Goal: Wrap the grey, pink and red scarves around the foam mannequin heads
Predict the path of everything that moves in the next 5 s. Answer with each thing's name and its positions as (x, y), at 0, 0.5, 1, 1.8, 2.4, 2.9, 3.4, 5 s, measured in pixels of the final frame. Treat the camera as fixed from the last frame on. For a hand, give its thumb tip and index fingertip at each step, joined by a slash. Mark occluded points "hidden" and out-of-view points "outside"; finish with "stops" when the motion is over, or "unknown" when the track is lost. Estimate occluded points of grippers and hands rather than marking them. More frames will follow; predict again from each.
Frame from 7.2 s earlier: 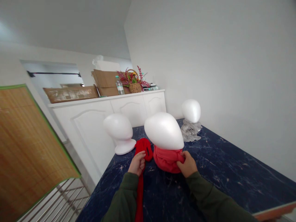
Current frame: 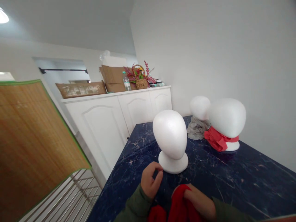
red scarf: (179, 205) (192, 216) (241, 184) (187, 176) (231, 132) (201, 158) (200, 160) (179, 171)
left hand: (161, 171)/(163, 172) (171, 192)/(170, 189) (151, 180)/(154, 181) (167, 99)/(186, 95) (92, 90)/(93, 89) (129, 130)/(131, 129) (139, 149)/(139, 146) (186, 184)/(190, 174)
right hand: (182, 194)/(175, 198) (188, 155)/(197, 171) (241, 128)/(232, 130) outside (227, 110)/(223, 112) (191, 122)/(188, 123) (197, 138)/(198, 141) (183, 174)/(174, 180)

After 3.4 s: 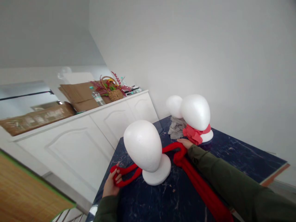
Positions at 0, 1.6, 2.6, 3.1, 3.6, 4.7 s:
white foam mannequin head: (145, 149) (145, 149) (145, 149) (147, 145) (144, 150) (186, 135)
red scarf: (182, 160) (160, 182) (153, 180) (153, 180) (150, 185) (206, 178)
left hand: (119, 170)/(119, 166) (168, 195)/(170, 182) (136, 178)/(137, 171) (141, 173)/(143, 171) (129, 180)/(130, 175) (203, 179)/(184, 163)
right hand: (176, 138)/(178, 142) (165, 184)/(157, 194) (174, 162)/(170, 159) (166, 164)/(167, 156) (171, 180)/(172, 178) (215, 157)/(210, 159)

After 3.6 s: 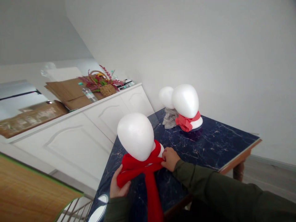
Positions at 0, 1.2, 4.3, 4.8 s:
white foam mannequin head: (137, 139) (172, 124) (213, 114) (213, 114)
red scarf: (145, 168) (191, 158) (221, 145) (221, 145)
left hand: (126, 166)/(127, 162) (190, 158)/(175, 147) unknown
right hand: (164, 162)/(164, 161) (200, 140)/(196, 143) (145, 156)/(144, 165) (160, 163)/(158, 160)

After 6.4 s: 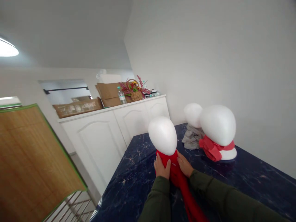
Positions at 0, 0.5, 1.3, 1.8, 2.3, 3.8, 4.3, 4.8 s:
white foam mannequin head: (163, 138) (168, 142) stops
red scarf: (175, 170) (177, 173) (171, 173) (167, 167) (190, 180) hidden (144, 183) (147, 168)
left hand: (168, 160)/(158, 152) (169, 160)/(162, 158) (175, 183)/(176, 182) (129, 167)/(130, 165) unknown
right hand: (177, 156)/(173, 148) (178, 172)/(179, 172) (175, 158)/(180, 164) (188, 152)/(188, 152) (190, 151)/(189, 148) unknown

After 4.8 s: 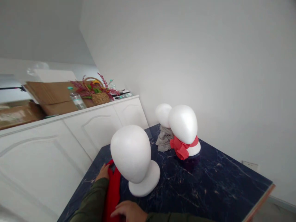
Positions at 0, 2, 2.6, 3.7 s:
white foam mannequin head: (133, 158) (75, 165) (69, 171) (69, 171)
white foam mannequin head: (184, 127) (184, 127) (184, 127) (173, 128)
pink scarf: (181, 148) (181, 148) (181, 148) (172, 147)
left hand: (112, 171)/(115, 165) (92, 183)/(69, 190) (155, 207)/(155, 188) (154, 205)/(153, 187)
right hand: outside/(108, 219) (142, 178)/(139, 179) (204, 149)/(206, 145) (188, 148)/(189, 149)

